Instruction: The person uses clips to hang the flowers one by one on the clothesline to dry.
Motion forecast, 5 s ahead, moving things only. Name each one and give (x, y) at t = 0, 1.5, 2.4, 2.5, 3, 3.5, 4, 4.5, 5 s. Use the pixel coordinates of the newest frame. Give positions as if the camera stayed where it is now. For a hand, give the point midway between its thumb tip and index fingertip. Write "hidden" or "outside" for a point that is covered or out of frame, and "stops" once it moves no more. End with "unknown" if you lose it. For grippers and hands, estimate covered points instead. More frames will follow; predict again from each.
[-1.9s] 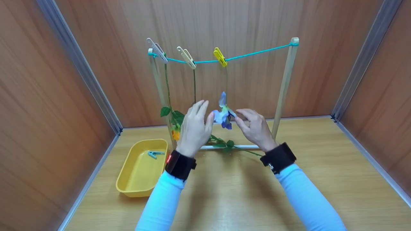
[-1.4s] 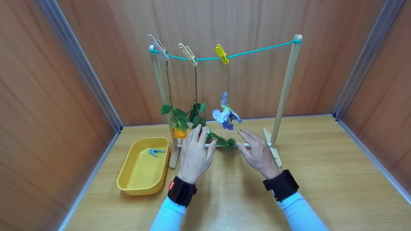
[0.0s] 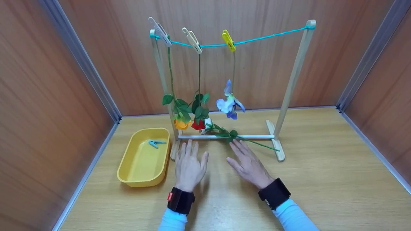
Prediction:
blue clothes clip: (156, 143) (156, 143) hidden hidden hidden hidden hidden (184, 141) (207, 150)
left hand: (199, 148) (172, 143) (157, 148) (157, 148) unknown
right hand: (226, 151) (193, 144) (178, 150) (177, 152) (180, 153) (186, 153) (203, 149) (215, 144) (222, 148)

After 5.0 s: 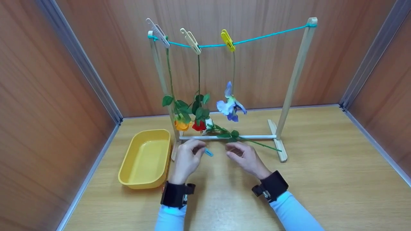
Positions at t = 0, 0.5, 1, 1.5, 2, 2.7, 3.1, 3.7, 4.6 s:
blue clothes clip: (207, 151) (219, 154) (221, 150) (222, 154) (218, 154) stops
white rose with leafy stem: (234, 135) (234, 135) (234, 135) (234, 135) (234, 135) (234, 135) (235, 136) (238, 134) (249, 141)
left hand: (203, 146) (214, 151) (215, 149) (218, 154) (214, 153) stops
right hand: (223, 149) (220, 154) (220, 155) (223, 157) (228, 154) (251, 143) (253, 144) (258, 136) (268, 127)

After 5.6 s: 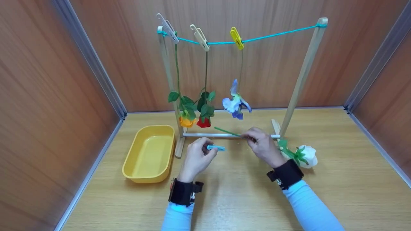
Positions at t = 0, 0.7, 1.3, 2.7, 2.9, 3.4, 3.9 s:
blue clothes clip: (216, 148) (214, 147) (215, 148) (217, 138) (224, 131) (252, 108) (270, 73)
white rose with leafy stem: (273, 144) (267, 162) (267, 167) (267, 152) (266, 148) (274, 136) (279, 119)
left hand: (212, 147) (209, 147) (210, 147) (213, 136) (220, 129) (250, 107) (267, 73)
right hand: (240, 138) (235, 157) (237, 164) (242, 141) (249, 133) (263, 117) (273, 100)

